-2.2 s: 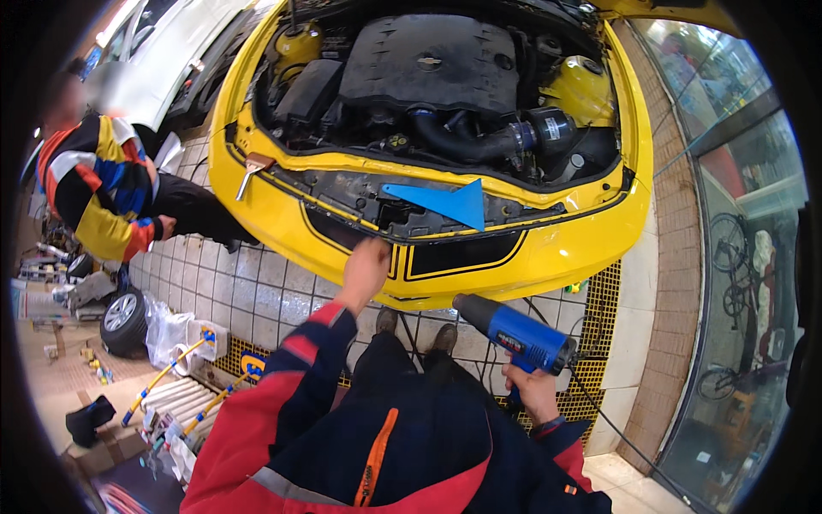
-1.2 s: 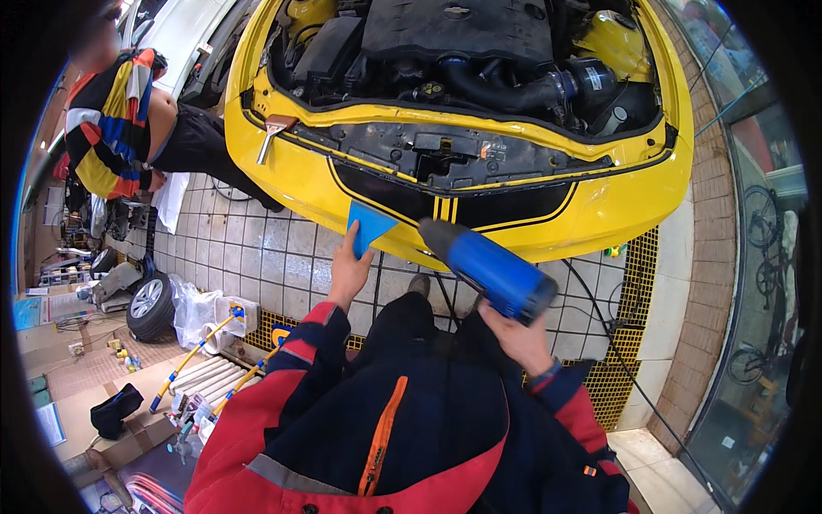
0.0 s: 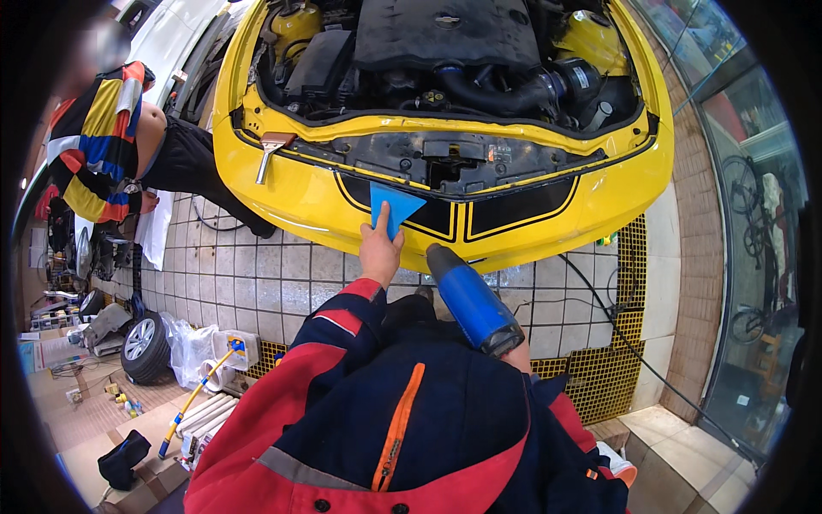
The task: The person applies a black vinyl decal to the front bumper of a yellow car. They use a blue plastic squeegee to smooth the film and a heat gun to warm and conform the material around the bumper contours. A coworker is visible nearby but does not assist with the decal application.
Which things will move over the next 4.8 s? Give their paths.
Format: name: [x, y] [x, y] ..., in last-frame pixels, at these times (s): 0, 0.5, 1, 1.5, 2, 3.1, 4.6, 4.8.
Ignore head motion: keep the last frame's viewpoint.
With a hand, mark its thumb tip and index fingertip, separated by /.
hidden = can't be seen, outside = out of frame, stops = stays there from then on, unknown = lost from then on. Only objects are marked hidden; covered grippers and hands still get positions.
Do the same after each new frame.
blue plastic squeegee: [389, 213] [357, 236] [391, 226] [388, 219] [358, 208] [336, 198] [348, 213] [344, 199]
blue and black heat gun: [473, 301] [482, 305] [486, 310] [488, 307] [480, 306] [431, 252] [466, 304] [471, 306]
left hand: [402, 229]/[384, 199] [367, 242]/[337, 231] [385, 222]/[389, 234] [381, 213]/[385, 228] [354, 203]/[360, 215] [332, 195]/[340, 207] [346, 209]/[352, 222] [342, 191]/[344, 208]
right hand: [481, 337]/[490, 309] [483, 350]/[497, 324] [489, 353]/[503, 327] [492, 347]/[504, 322] [494, 341]/[502, 321] [441, 293]/[445, 265] [473, 341]/[482, 318] [494, 330]/[486, 319]

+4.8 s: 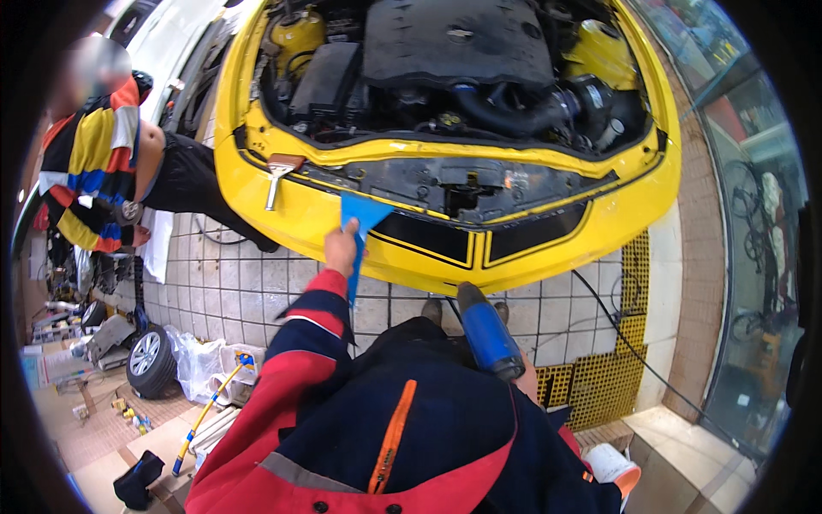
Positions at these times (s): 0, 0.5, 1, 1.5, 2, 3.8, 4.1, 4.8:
blue plastic squeegee: [360, 227] [426, 271] [438, 178] [476, 171] stops
blue and black heat gun: [488, 332] [512, 306] [560, 308] [566, 289] [564, 269] [607, 329] [606, 335] [605, 351]
left hand: [356, 217]/[358, 233] [414, 286]/[418, 279] [427, 188]/[431, 185] [429, 207]/[434, 208] [441, 279]/[445, 250] [465, 264]/[463, 231] [463, 251]/[462, 225] [461, 245]/[461, 232]
right hand: [511, 355]/[502, 344] [511, 343]/[520, 324] [562, 340]/[567, 320] [571, 320]/[574, 296] [565, 303]/[570, 287] [604, 352]/[608, 348] [601, 361]/[609, 348] [598, 371]/[605, 365]

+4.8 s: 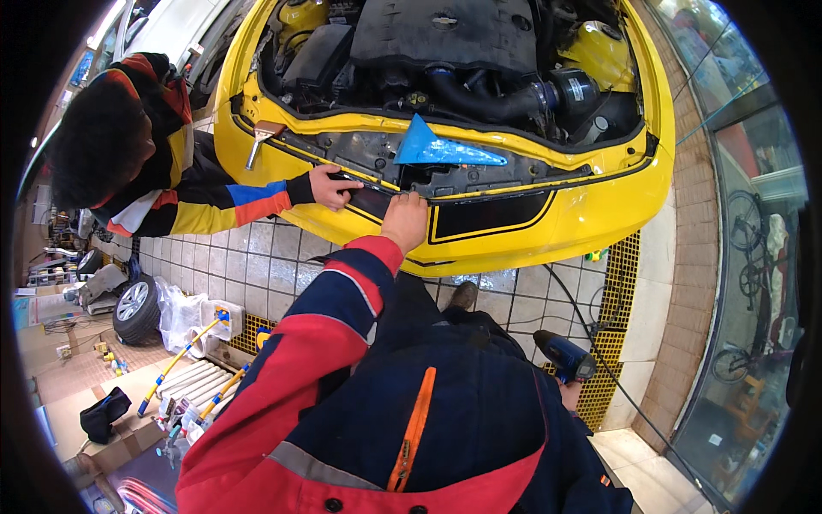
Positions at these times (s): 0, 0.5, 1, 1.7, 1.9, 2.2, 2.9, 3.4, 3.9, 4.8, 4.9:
blue and black heat gun: [563, 355] [558, 339] [554, 295] [521, 184] [564, 209] [580, 242] [534, 215] [594, 243] [605, 276] [471, 215] [453, 225]
left hand: [416, 220]/[418, 207] [392, 258]/[396, 247] [395, 244]/[403, 216] [406, 247]/[411, 214] [404, 237]/[412, 209] [408, 227]/[415, 205] [452, 237]/[459, 207] [455, 230]/[462, 211] [455, 223]/[460, 205] [357, 267]/[370, 271] [352, 238]/[371, 242]
right hand: [551, 374]/[561, 370] [547, 362]/[550, 359] [544, 325]/[550, 315] [525, 211]/[527, 198] [561, 243]/[563, 236] [575, 274]/[577, 276] [533, 248]/[536, 237] [587, 275]/[591, 272] [592, 307]/[598, 300] [488, 259]/[489, 243] [472, 263]/[472, 238]

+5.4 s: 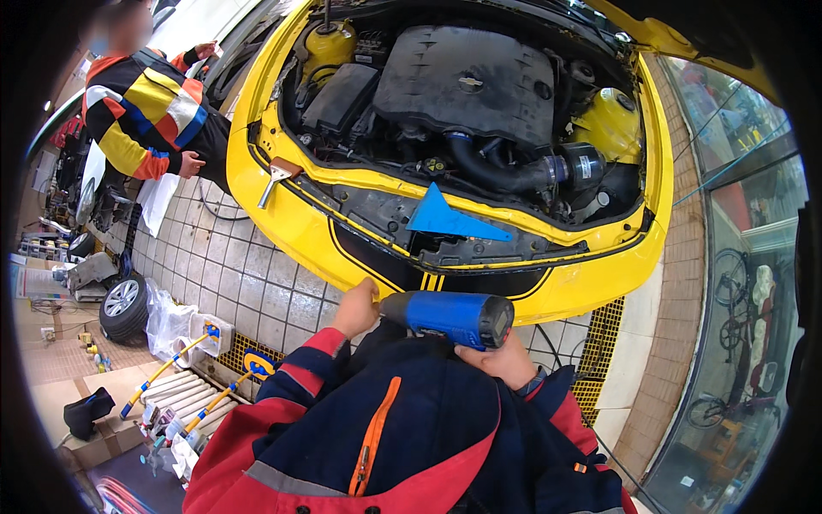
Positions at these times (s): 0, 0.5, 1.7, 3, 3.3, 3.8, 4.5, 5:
blue and black heat gun: [446, 315] [447, 303] [429, 312] [449, 258] [539, 308] [564, 334] [463, 280] [476, 289]
left hand: [380, 303]/[376, 298] [384, 329]/[384, 318] [368, 312]/[368, 308] [382, 285]/[392, 259] [385, 274]/[394, 257] [372, 259]/[381, 241] [392, 278]/[405, 256] [408, 288]/[420, 270]
right hand: [457, 350]/[462, 325] [455, 339]/[461, 322] [442, 348]/[447, 333] [450, 293]/[457, 296] [524, 340]/[527, 335] [545, 360]/[547, 358] [462, 318]/[469, 312] [460, 318]/[468, 317]

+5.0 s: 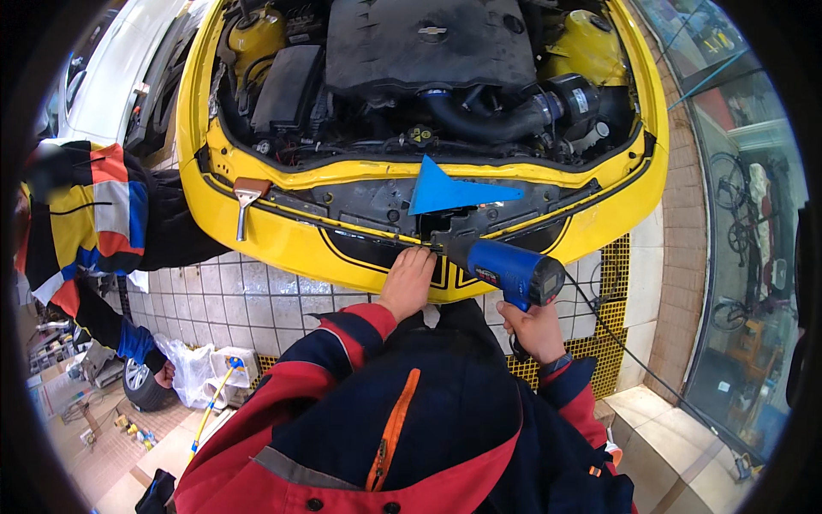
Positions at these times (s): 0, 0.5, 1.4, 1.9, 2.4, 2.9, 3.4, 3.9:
blue and black heat gun: [506, 266] [445, 236] [377, 201] [520, 242] [519, 252] [410, 211] [478, 214] [561, 261]
left hand: [427, 276]/[434, 253] [378, 284]/[381, 261] [339, 258]/[335, 229] [326, 245]/[333, 227] [325, 254]/[325, 230] [322, 241]/[326, 226] [323, 260]/[323, 227] [349, 259]/[357, 236]
right hand: [498, 302]/[504, 297] [451, 275]/[460, 270] [384, 236]/[393, 222] [511, 282]/[516, 281] [510, 293]/[512, 290] [415, 255]/[425, 250] [472, 257]/[475, 247] [540, 292]/[542, 282]

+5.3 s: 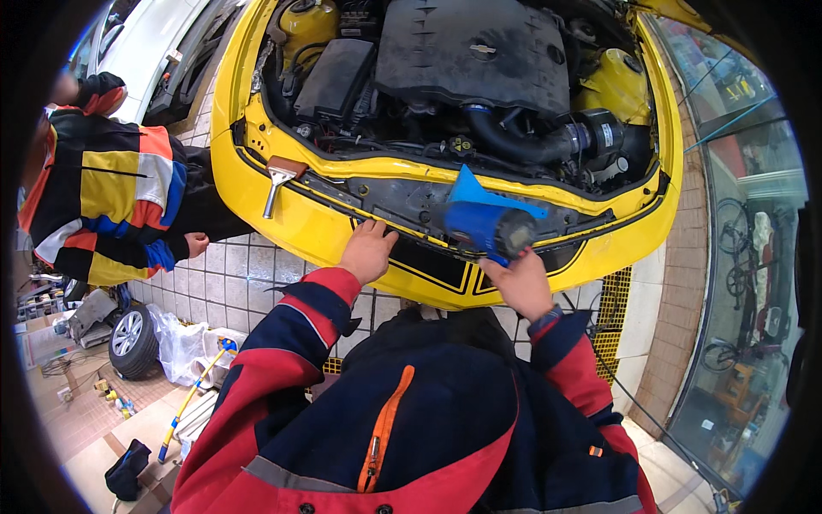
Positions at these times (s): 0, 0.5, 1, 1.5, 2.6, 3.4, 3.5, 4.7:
blue and black heat gun: [482, 226] [578, 313] [571, 305] [577, 315] [555, 332] [543, 308] [543, 307] [506, 282]
left hand: [385, 249]/[391, 239] [401, 245]/[397, 237] [404, 246]/[394, 222] [400, 242]/[390, 223] [410, 238]/[403, 217] [400, 273]/[411, 245] [398, 275]/[409, 246] [388, 284]/[397, 272]
right hand: [485, 262]/[490, 253] [560, 343]/[565, 342] [558, 338]/[564, 331] [565, 346]/[570, 340] [534, 364]/[539, 364] [530, 340]/[534, 337] [530, 341]/[536, 336] [495, 323]/[501, 312]

